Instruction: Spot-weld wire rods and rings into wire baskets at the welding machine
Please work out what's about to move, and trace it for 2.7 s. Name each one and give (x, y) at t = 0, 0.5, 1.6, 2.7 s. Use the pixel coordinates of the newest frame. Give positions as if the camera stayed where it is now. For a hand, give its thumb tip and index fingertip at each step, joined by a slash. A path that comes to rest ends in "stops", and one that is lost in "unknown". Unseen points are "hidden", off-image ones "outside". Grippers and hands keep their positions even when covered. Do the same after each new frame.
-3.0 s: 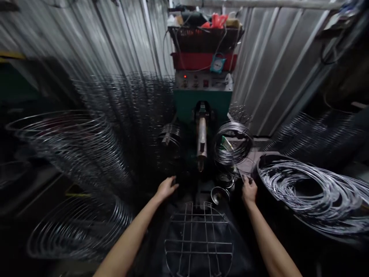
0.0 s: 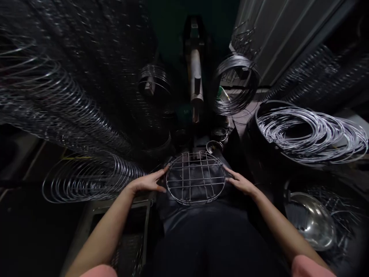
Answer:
large wire ring: (195, 177) (197, 177) (195, 169) (196, 175)
left hand: (168, 190)/(172, 166) (175, 196)/(173, 165) (165, 154)/(165, 149) (170, 171)/(171, 162)
right hand: (224, 179)/(221, 165) (220, 187)/(223, 165) (225, 159)/(222, 152) (224, 166)/(220, 160)

